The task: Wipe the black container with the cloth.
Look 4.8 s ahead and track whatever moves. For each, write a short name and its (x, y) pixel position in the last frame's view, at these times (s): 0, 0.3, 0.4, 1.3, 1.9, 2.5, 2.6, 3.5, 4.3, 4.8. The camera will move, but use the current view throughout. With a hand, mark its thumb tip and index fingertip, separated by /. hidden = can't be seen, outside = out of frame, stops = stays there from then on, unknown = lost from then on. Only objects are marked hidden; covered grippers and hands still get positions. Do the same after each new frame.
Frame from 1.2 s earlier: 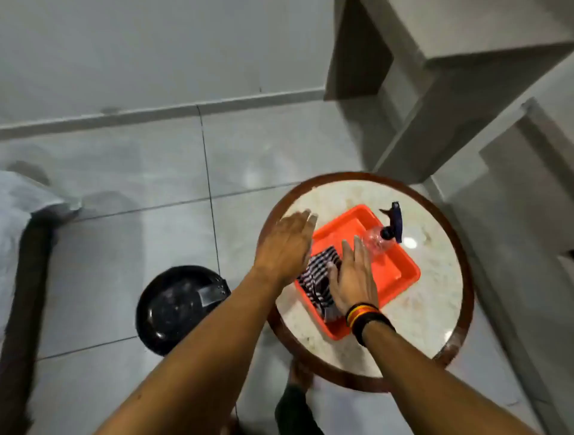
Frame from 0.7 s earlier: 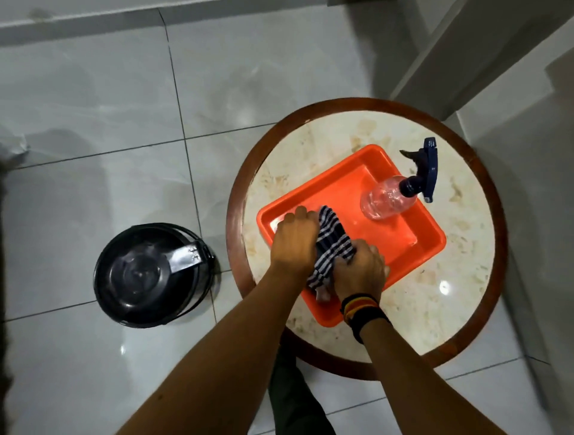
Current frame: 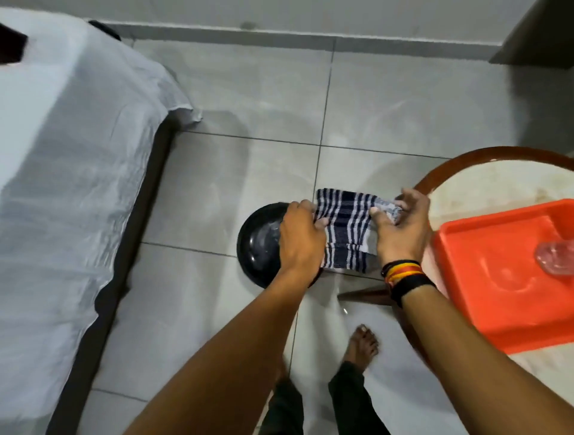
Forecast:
dark and white striped cloth: (348, 230) (291, 251) (289, 250) (279, 218) (281, 237) (298, 237) (297, 238) (298, 228) (306, 249) (285, 280)
round black lidded container: (272, 244) (272, 244) (272, 244) (281, 247) (281, 246) (282, 244) (281, 244) (281, 245) (289, 257) (292, 255)
left hand: (322, 217)/(316, 210) (278, 257)/(269, 251) (274, 266)/(255, 247) (288, 279)/(251, 232) (287, 282)/(252, 236) (287, 279)/(252, 233) (287, 278)/(253, 234) (289, 281)/(251, 235) (276, 288)/(275, 227) (258, 287)/(284, 226)
right hand: (375, 210)/(402, 192) (304, 227)/(315, 207) (300, 228)/(310, 208) (273, 227)/(273, 208) (273, 259)/(266, 240) (290, 254)/(289, 233) (283, 254)/(288, 230) (287, 237)/(300, 218) (306, 269)/(294, 252) (277, 305)/(268, 278)

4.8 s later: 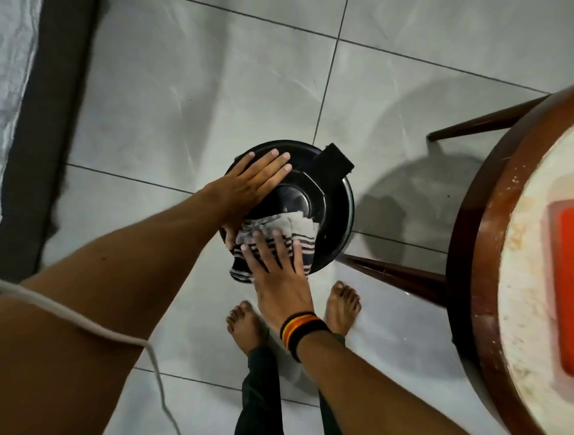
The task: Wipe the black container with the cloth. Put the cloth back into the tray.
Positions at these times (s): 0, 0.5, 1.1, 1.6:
dark and white striped cloth: (274, 244) (311, 183) (334, 214) (320, 214)
round black lidded container: (288, 208) (302, 209) (303, 199) (306, 198)
left hand: (232, 253)/(280, 161) (311, 270)/(266, 185) (316, 246)/(267, 181) (311, 200)/(291, 199)
right hand: (260, 281)/(248, 242) (298, 216)/(283, 178) (303, 235)/(314, 204) (325, 219)/(355, 214)

